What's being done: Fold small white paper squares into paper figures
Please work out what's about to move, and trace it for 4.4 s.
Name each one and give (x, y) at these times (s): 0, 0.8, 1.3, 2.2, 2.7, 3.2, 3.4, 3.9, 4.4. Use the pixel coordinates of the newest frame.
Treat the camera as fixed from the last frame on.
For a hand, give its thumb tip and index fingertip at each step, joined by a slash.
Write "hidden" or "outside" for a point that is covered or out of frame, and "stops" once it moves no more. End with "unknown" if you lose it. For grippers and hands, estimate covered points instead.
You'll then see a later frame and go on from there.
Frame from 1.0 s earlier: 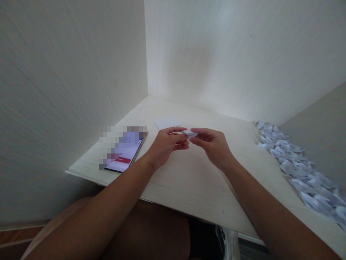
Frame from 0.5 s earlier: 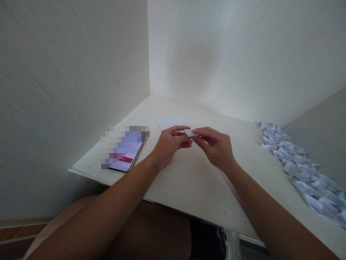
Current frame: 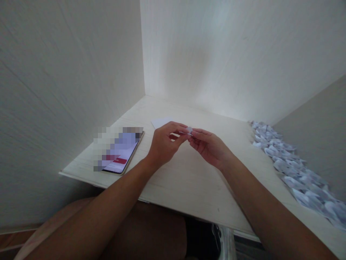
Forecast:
left hand: (191, 134)/(191, 132) (188, 131)/(185, 127) (189, 132)/(187, 126) (192, 131)/(189, 133) (190, 129)/(188, 129) (190, 131)/(188, 125) (190, 130)/(189, 124) (190, 131)/(191, 126) (191, 131)/(191, 123)
right hand: (190, 132)/(189, 130) (188, 132)/(192, 131) (187, 134)/(191, 127) (190, 133)/(190, 131) (188, 134)/(189, 131) (189, 133)/(192, 130) (190, 132)/(193, 130) (192, 132)/(195, 124) (197, 131)/(200, 123)

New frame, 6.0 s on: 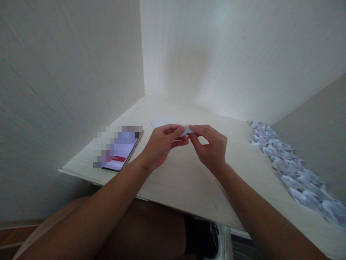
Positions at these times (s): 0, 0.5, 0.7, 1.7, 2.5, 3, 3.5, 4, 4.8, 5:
small folded white paper figure: (187, 131) (189, 130) (194, 129) (192, 132) (186, 132) (187, 133) (190, 137) (187, 136) (184, 129) (183, 129)
left hand: (188, 127)/(186, 129) (190, 133)/(191, 127) (192, 132)/(195, 126) (198, 138)/(188, 123) (189, 138)/(188, 127) (190, 139)/(190, 126) (191, 143)/(192, 134) (186, 140)/(189, 135) (185, 134)/(180, 125) (186, 134)/(182, 125)
right hand: (192, 132)/(186, 128) (191, 131)/(188, 130) (196, 129)/(193, 127) (189, 128)/(190, 129) (188, 131)/(190, 131) (189, 132)/(189, 129) (192, 135)/(191, 132) (190, 139)/(194, 134) (183, 138)/(185, 134) (184, 137)/(186, 134)

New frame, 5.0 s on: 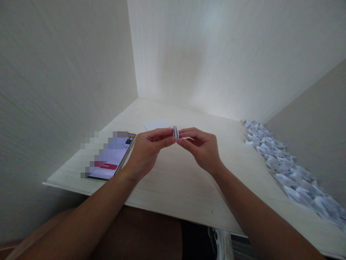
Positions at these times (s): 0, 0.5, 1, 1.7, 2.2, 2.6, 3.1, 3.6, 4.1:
small folded white paper figure: (176, 133) (179, 135) (174, 137) (171, 135) (172, 138) (177, 134) (173, 135) (178, 138) (180, 139)
left hand: (179, 138)/(174, 129) (176, 133)/(172, 126) (179, 138)/(173, 130) (179, 138)/(172, 124) (177, 142)/(173, 128) (179, 136)/(176, 131) (175, 128)/(174, 127) (179, 133)/(177, 131) (179, 139)/(177, 131)
right hand: (176, 141)/(178, 138) (180, 134)/(180, 130) (175, 141)/(177, 136) (175, 140)/(175, 136) (177, 139)/(179, 136) (179, 135)/(182, 136) (177, 139)/(177, 136) (180, 139)/(183, 133) (183, 141)/(186, 132)

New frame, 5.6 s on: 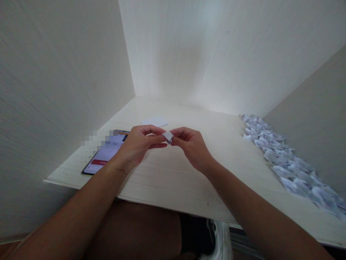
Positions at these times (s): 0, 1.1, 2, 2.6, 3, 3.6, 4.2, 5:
small folded white paper figure: (168, 136) (169, 138) (173, 133) (177, 134) (177, 136) (176, 137) (173, 134) (174, 140)
left hand: (171, 136)/(165, 134) (176, 136)/(168, 134) (175, 131)/(172, 128) (176, 132)/(175, 128) (172, 135)/(177, 132) (168, 138)/(176, 131) (165, 135)/(172, 127) (172, 144)/(176, 138)
right hand: (167, 138)/(169, 135) (171, 137)/(170, 136) (168, 133)/(171, 144) (170, 135)/(172, 144) (170, 138)/(172, 143) (170, 140)/(173, 144) (177, 135)/(174, 133) (178, 139)/(178, 139)

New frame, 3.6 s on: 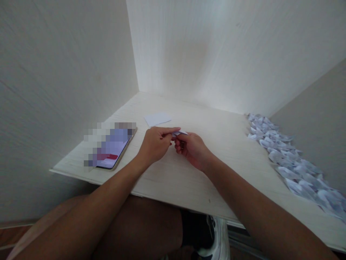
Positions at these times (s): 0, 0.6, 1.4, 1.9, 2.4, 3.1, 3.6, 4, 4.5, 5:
small folded white paper figure: (179, 133) (176, 130) (177, 136) (175, 131) (172, 135) (174, 132) (172, 133) (171, 132) (174, 129) (200, 136)
left hand: (171, 134)/(180, 127) (168, 131)/(175, 123) (175, 140)/(179, 134) (172, 133)/(173, 135) (172, 138)/(170, 139) (173, 134)/(172, 134) (171, 132)/(166, 132) (176, 138)/(174, 128) (178, 137)/(177, 120) (180, 141)/(175, 117)
right hand: (173, 136)/(176, 139) (181, 131)/(178, 129) (181, 135)/(181, 135) (171, 135)/(175, 128) (173, 136)/(172, 138) (171, 134)/(176, 134) (169, 135)/(176, 135) (175, 132)/(178, 135) (176, 131)/(179, 134) (205, 136)/(203, 139)

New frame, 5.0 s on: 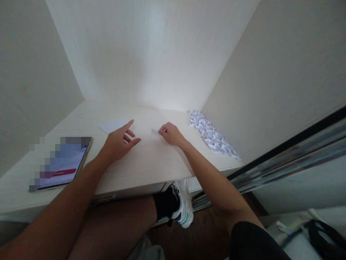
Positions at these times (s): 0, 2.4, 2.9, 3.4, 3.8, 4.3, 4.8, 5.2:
stack of white paper squares: (112, 126) (112, 137) (122, 140) (125, 141) (125, 141) (125, 141) (125, 141) (128, 137)
single white paper square: hidden hidden hidden hidden hidden (125, 136) (127, 134) (142, 118)
left hand: (141, 139)/(133, 120) (111, 143)/(112, 137) (121, 144)/(124, 135) (127, 145)/(123, 135) (126, 143)/(121, 131) (129, 144)/(116, 128) (128, 144)/(118, 134) (128, 142)/(131, 142)
right hand: (161, 130)/(160, 133) (114, 139)/(117, 128) unknown

